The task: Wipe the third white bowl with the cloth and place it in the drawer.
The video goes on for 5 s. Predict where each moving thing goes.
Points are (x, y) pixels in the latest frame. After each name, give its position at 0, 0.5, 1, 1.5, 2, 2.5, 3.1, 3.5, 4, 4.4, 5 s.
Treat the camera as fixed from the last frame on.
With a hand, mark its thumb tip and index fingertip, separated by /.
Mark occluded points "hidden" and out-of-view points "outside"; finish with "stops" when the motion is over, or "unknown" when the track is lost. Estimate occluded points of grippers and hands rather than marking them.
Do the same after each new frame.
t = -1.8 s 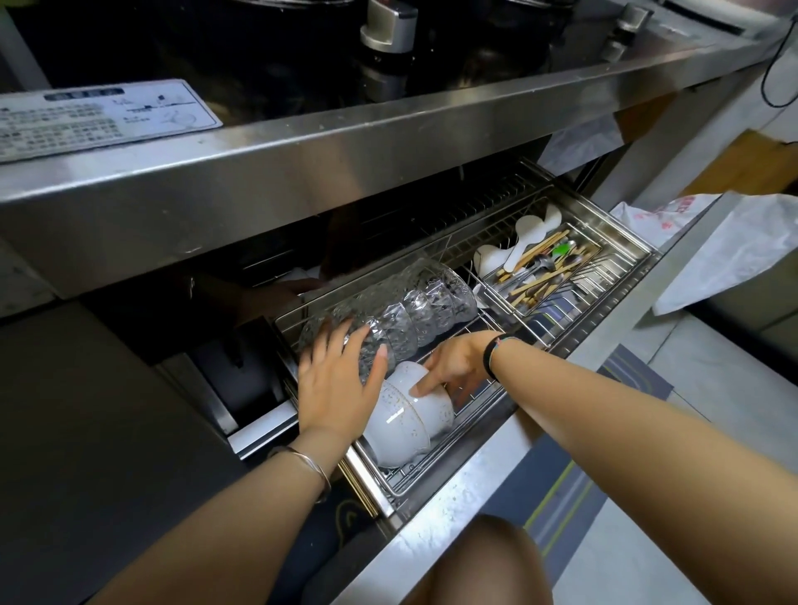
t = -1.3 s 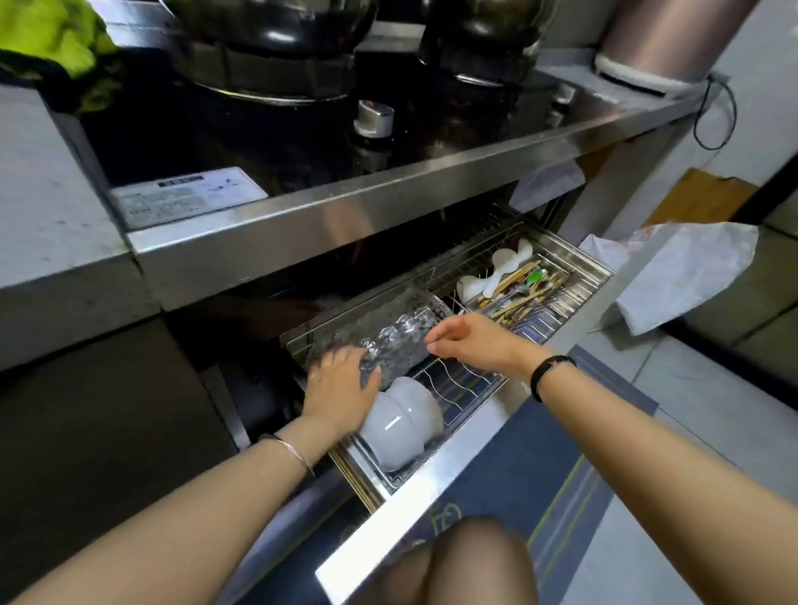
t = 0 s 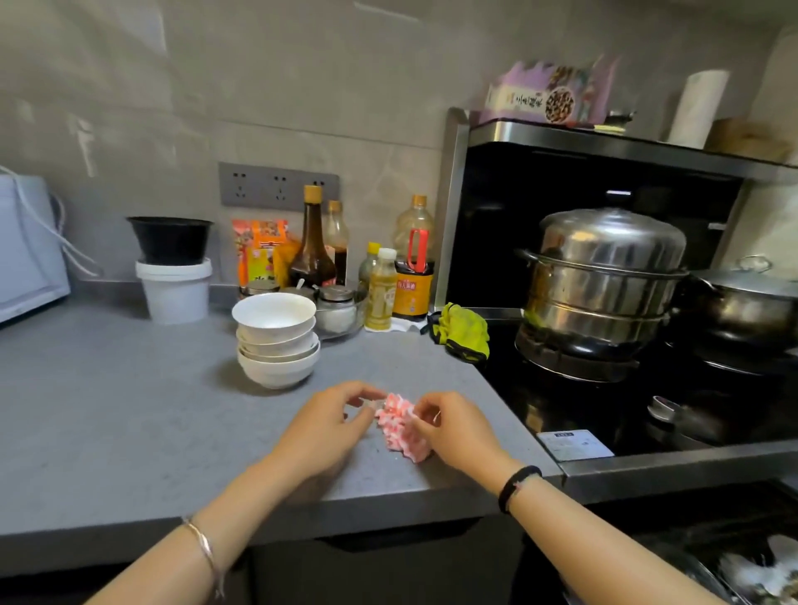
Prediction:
pink and white striped cloth: (401, 427) (405, 373) (413, 335) (425, 359) (405, 328) (379, 421) (378, 411) (369, 409) (383, 406) (390, 399) (377, 361)
left hand: (375, 406)/(392, 396) (399, 322)/(404, 327) (395, 330)/(402, 338) (369, 345)/(381, 335) (362, 310)/(374, 295) (336, 423)/(355, 414) (330, 386)/(338, 376) (336, 438)/(328, 423) (315, 368)/(333, 375) (350, 364)/(365, 372) (361, 317)/(392, 327)
right hand: (407, 414)/(414, 422) (424, 297)/(417, 301) (420, 257)/(416, 270) (440, 291)/(434, 305) (457, 304)/(449, 317) (409, 469)/(411, 453) (414, 383)/(414, 388) (411, 431)/(418, 420) (437, 365)/(426, 380) (413, 348)/(411, 369) (395, 324)/(356, 336)

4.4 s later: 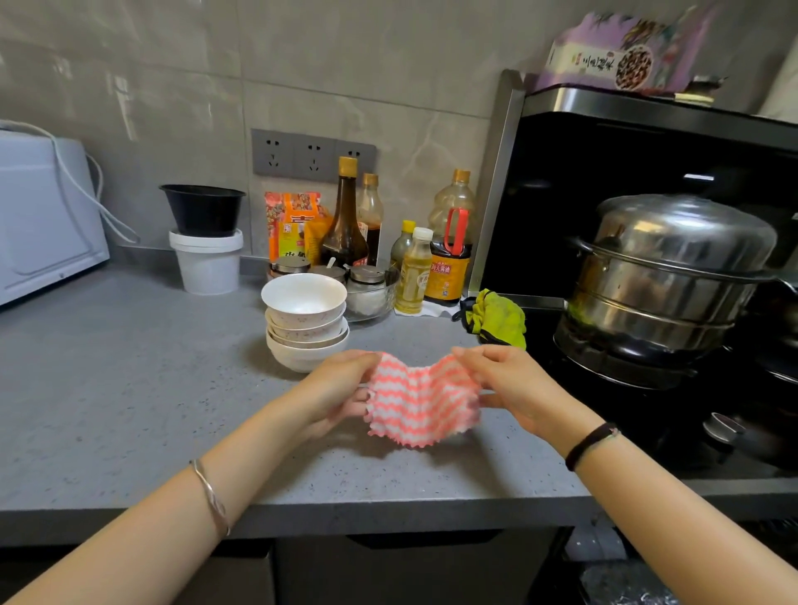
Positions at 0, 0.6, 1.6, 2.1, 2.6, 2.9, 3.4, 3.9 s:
pink and white striped cloth: (421, 399) (412, 361) (417, 356) (491, 343) (458, 341) (427, 355) (421, 357) (417, 357)
white ceramic bowl with blue stamp: (304, 301) (304, 301) (330, 260) (425, 386) (429, 384) (405, 377) (410, 385) (399, 382)
left hand: (381, 359)/(397, 367) (397, 312)/(429, 325) (318, 250)/(326, 259) (406, 346)/(412, 369) (405, 328)/(417, 365) (363, 321)/(414, 356) (369, 318)/(415, 349) (348, 313)/(400, 349)
right hand: (450, 348)/(446, 368) (433, 323)/(389, 332) (440, 333)/(406, 328) (487, 327)/(463, 310) (448, 340)/(422, 310) (426, 368)/(403, 324) (426, 345)/(401, 309) (423, 344)/(397, 303)

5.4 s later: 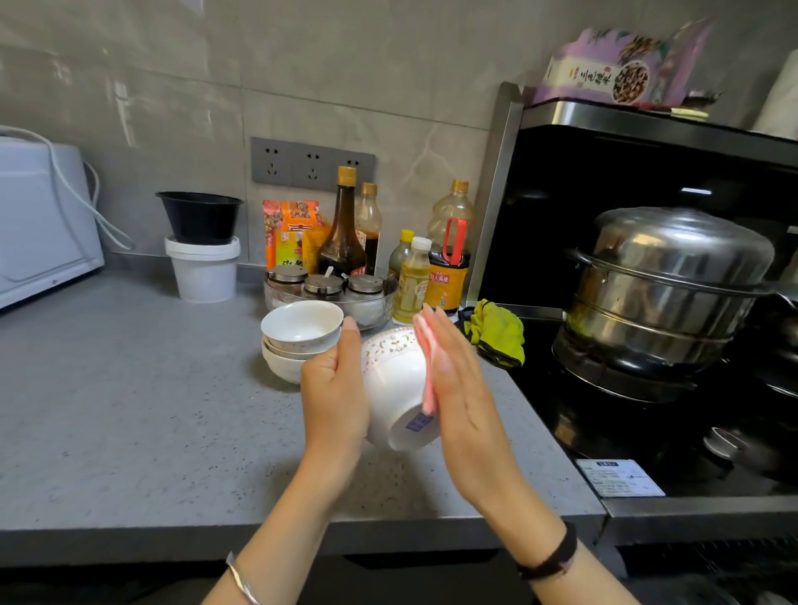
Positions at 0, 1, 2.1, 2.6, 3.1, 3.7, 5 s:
pink and white striped cloth: (428, 363) (466, 370) (449, 378) (460, 387) (437, 371) (463, 385) (422, 381)
white ceramic bowl with blue stamp: (398, 388) (420, 398) (394, 384) (420, 416) (400, 385) (405, 400) (396, 408)
left hand: (349, 318)/(382, 345) (366, 310)/(390, 364) (327, 330)/(354, 343) (389, 313)/(395, 379) (335, 307)/(379, 340) (345, 318)/(380, 346) (357, 324)/(379, 354)
right hand: (436, 348)/(419, 298) (461, 321)/(424, 356) (455, 357)/(438, 322) (448, 332)/(460, 393) (448, 348)/(430, 299) (454, 336)/(409, 374) (424, 361)/(396, 324)

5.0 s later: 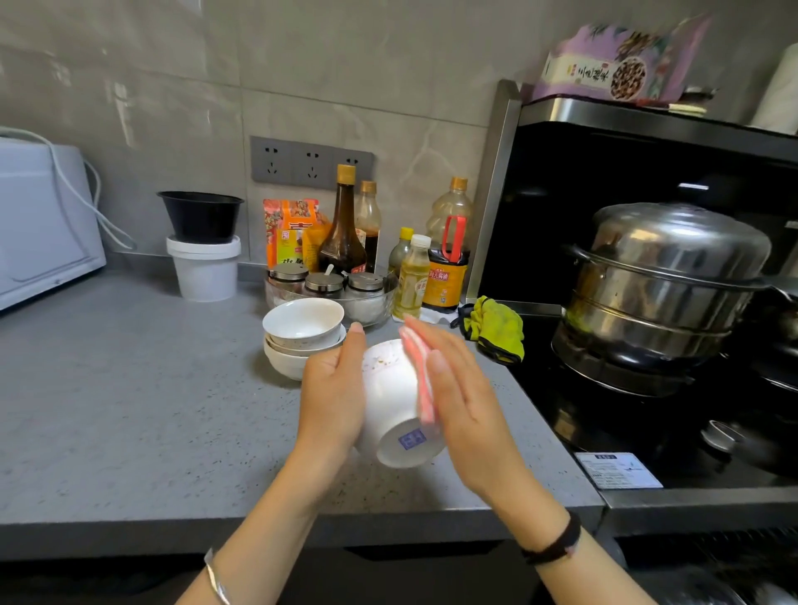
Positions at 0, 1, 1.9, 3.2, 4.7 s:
pink and white striped cloth: (421, 374) (408, 388) (487, 375) (374, 485) (402, 425)
white ceramic bowl with blue stamp: (397, 402) (397, 397) (421, 381) (351, 457) (393, 420)
left hand: (358, 320)/(379, 349) (366, 320)/(388, 356) (354, 322)/(401, 332) (317, 440)/(323, 406) (369, 386)/(380, 362)
right hand: (424, 354)/(396, 319) (419, 366)/(395, 316) (493, 328)/(445, 352) (373, 560)/(371, 464) (426, 478)/(405, 433)

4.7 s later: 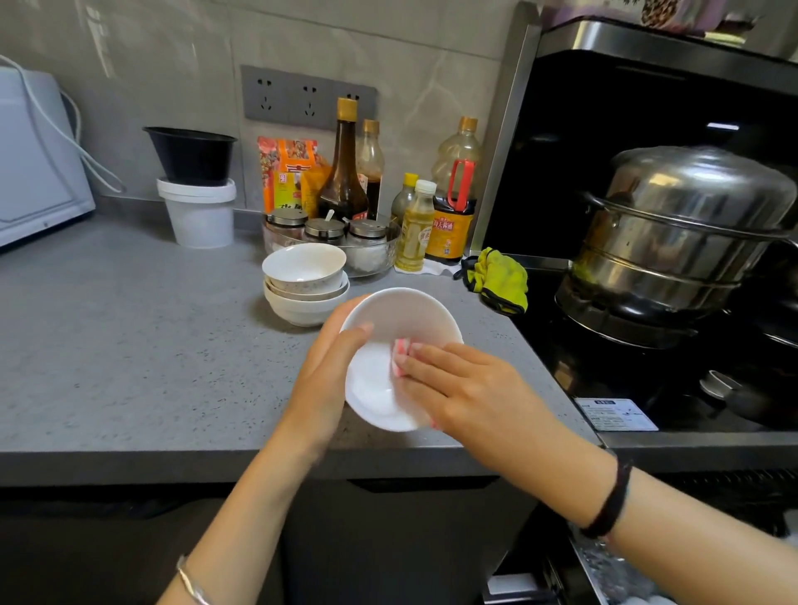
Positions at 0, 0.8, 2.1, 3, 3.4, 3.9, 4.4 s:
pink and white striped cloth: (407, 367) (392, 381) (388, 370) (410, 325) (406, 354) (393, 383) (405, 323)
white ceramic bowl with blue stamp: (399, 358) (408, 343) (408, 341) (402, 352) (397, 358) (397, 345) (416, 376)
left hand: (375, 324)/(387, 299) (375, 307)/(393, 288) (373, 303)/(391, 289) (381, 307)/(397, 291) (380, 311)/(394, 308) (367, 309)/(371, 275) (392, 350)/(431, 327)
right hand: (430, 417)/(410, 374) (392, 436)/(372, 375) (392, 407)/(374, 376) (440, 371)/(419, 335) (434, 399)/(412, 367) (395, 418)/(373, 386) (477, 343)/(410, 316)

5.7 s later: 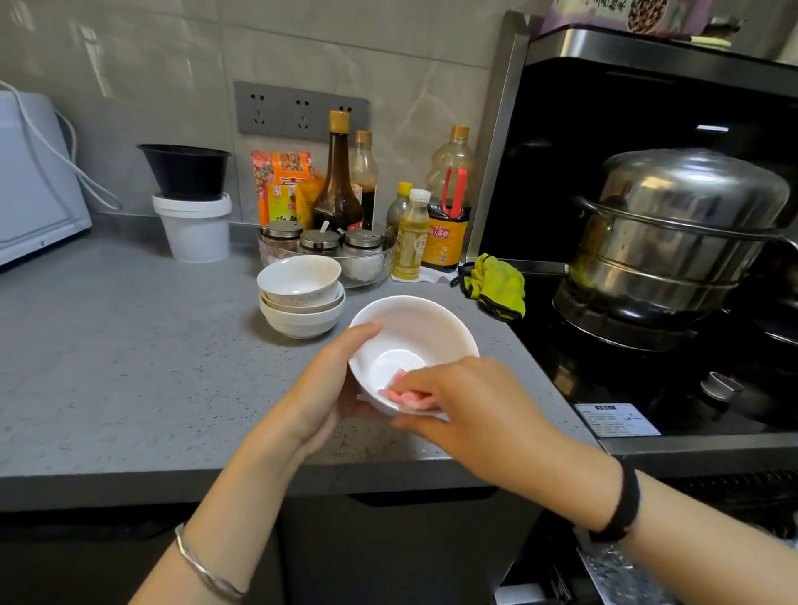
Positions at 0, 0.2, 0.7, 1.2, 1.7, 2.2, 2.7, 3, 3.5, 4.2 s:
pink and white striped cloth: (409, 394) (452, 349) (479, 311) (423, 326) (418, 343) (406, 332) (464, 347) (465, 393) stops
white ceramic bowl with blue stamp: (411, 355) (404, 371) (404, 358) (390, 360) (391, 347) (388, 358) (353, 364) (367, 381) (573, 479) outside
left hand: (383, 320)/(409, 330) (363, 298)/(423, 325) (353, 305)/(398, 315) (337, 314)/(374, 322) (337, 306)/(375, 322) (351, 312)/(387, 325) (299, 327)/(327, 332) (339, 334)/(361, 335) (546, 437)/(568, 429) (705, 571)/(692, 559)
right hand: (383, 406)/(380, 389) (395, 389)/(409, 383) (436, 320)/(430, 290) (420, 372)/(404, 330) (402, 383)/(386, 347) (389, 370)/(390, 318) (441, 360)/(439, 330) (455, 376)/(447, 362) (665, 496)/(586, 461) outside

